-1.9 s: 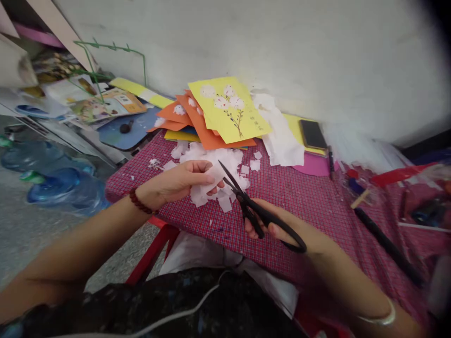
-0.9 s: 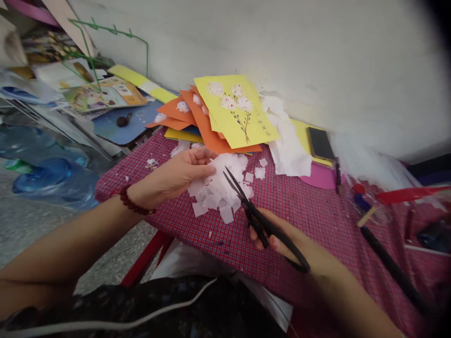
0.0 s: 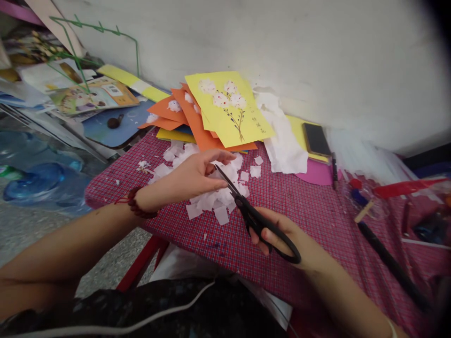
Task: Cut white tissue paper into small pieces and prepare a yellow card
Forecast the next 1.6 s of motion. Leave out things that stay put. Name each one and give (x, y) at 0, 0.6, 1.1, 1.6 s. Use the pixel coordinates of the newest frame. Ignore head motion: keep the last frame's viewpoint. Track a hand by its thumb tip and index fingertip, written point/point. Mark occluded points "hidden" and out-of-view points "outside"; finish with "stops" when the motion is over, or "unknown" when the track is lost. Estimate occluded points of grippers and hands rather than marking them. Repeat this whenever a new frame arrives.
black scissors: (251, 214) (253, 207) (252, 209) (251, 198)
small white tissue strip: (221, 173) (206, 170) (218, 171) hidden
left hand: (229, 186)/(234, 161) (206, 170)/(209, 160) (222, 172)/(226, 158) (216, 165)/(227, 140)
right hand: (261, 231)/(247, 226) (263, 232)/(241, 211) (262, 231)/(247, 224) (270, 214)/(241, 212)

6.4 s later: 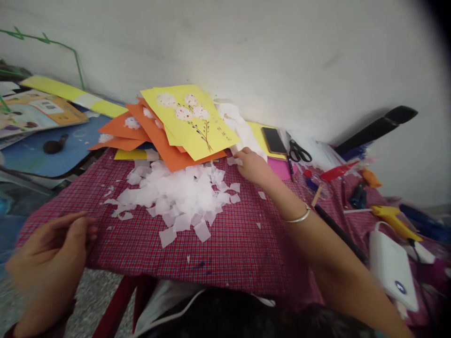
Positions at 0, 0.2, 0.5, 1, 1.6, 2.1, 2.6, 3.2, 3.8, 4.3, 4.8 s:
right hand: (241, 165)/(233, 160) (236, 159)/(232, 159) (226, 183)/(222, 180) (270, 187)/(267, 183) (269, 188)/(264, 186) (266, 189)/(262, 187) stops

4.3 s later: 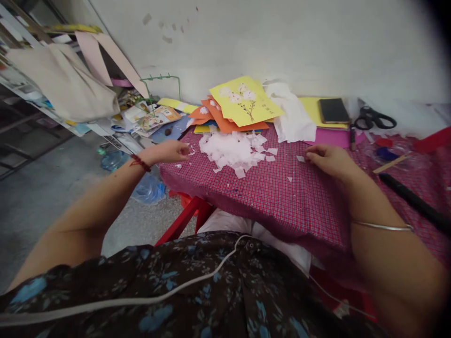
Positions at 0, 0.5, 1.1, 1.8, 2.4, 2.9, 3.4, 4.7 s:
left hand: (188, 158)/(188, 158) (209, 150)/(212, 144) (232, 133)/(238, 127) (215, 171)/(213, 171) unknown
right hand: (307, 156)/(303, 156) (307, 156)/(301, 155) (302, 158)/(299, 157) (305, 135)/(309, 139) (290, 155)/(287, 153) (343, 197)/(337, 195) (333, 161)/(326, 163) (338, 145)/(325, 155)

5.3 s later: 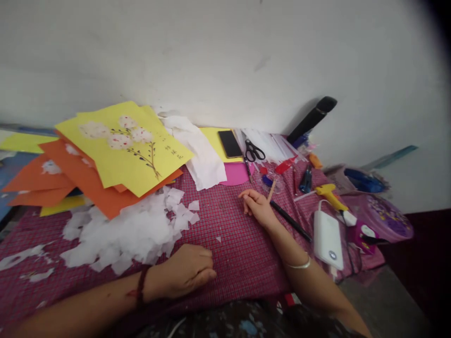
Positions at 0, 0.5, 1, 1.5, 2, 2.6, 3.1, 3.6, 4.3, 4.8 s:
yellow card with flower picture: (129, 145) (129, 145) (129, 145) (129, 145) (126, 145) (123, 128) (137, 153) (102, 112) (108, 144) (108, 144)
yellow card: (109, 178) (109, 178) (109, 178) (109, 178) (109, 178) (89, 143) (140, 183) (90, 129) (133, 174) (133, 174)
large white tissue sheet: (199, 153) (199, 153) (193, 150) (184, 146) (184, 146) (184, 146) (184, 146) (184, 146) (192, 136) (199, 139)
left hand: (219, 271)/(205, 279) (223, 276)/(210, 275) (223, 276)/(211, 275) (223, 277)/(213, 273) (223, 275)/(214, 273) (223, 274)/(214, 273) (223, 275)/(214, 273) (223, 275)/(214, 273) (220, 279)/(210, 276) (222, 280)/(210, 275)

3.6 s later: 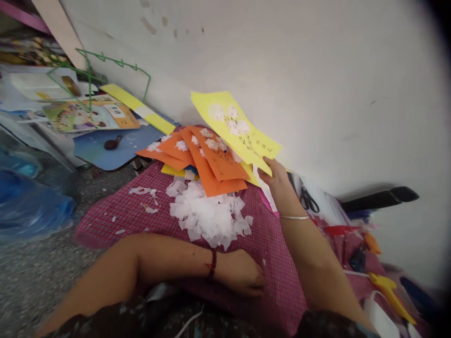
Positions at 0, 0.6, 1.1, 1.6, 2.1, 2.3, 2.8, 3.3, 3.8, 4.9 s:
yellow card with flower picture: (237, 129) (217, 144) stops
yellow card: (229, 136) (230, 172) stops
large white tissue sheet: (266, 191) (266, 164) (267, 169) (252, 139) (258, 148) stops
black smartphone: (289, 181) (289, 181) (289, 182) (289, 183) (289, 184) (291, 195) stops
plain yellow sheet: (281, 172) (281, 172) (281, 172) (281, 172) (281, 172) (281, 172) (279, 175) (279, 171) (277, 171) outside
left hand: (261, 296)/(250, 289) (257, 298)/(247, 289) (257, 300)/(247, 289) (256, 298)/(248, 289) (255, 294)/(248, 288) (259, 291)/(250, 287) (258, 292)/(249, 288) (258, 293)/(250, 288) (258, 292)/(251, 287) (290, 302)/(297, 255)
right hand: (259, 154)/(261, 153) (258, 166)/(258, 166) (274, 159)/(274, 160) (262, 139)/(260, 137) (284, 178)/(281, 171) (274, 197)/(273, 183) (270, 192)/(269, 184) (277, 184)/(274, 186) (278, 187)/(275, 189) (385, 234)/(365, 232)

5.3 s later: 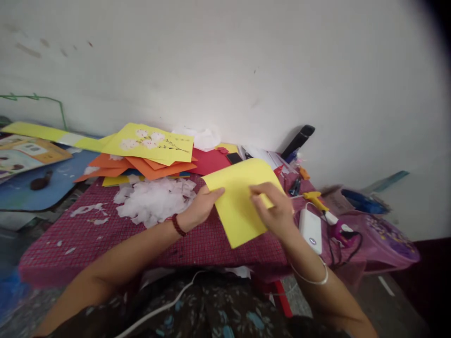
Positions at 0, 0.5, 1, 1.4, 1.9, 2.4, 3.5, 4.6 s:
plain yellow sheet: (243, 199) (226, 206) (245, 205) (241, 198) (217, 178) (230, 190) hidden (206, 233)
plain yellow sheet: hidden hidden hidden hidden (224, 173) (255, 170) (232, 153) (229, 152)
left hand: (228, 188)/(231, 183) (200, 184)/(199, 167) (227, 192)/(226, 187) (222, 188)/(214, 177) (223, 186)/(223, 184) (217, 179)/(219, 174) unknown
right hand: (253, 195)/(248, 191) (259, 169)/(243, 179) (268, 171)/(252, 170) (259, 185)/(250, 169) (225, 195)/(226, 175) (260, 183)/(259, 182) (237, 163)/(240, 161) (251, 161)/(257, 161)

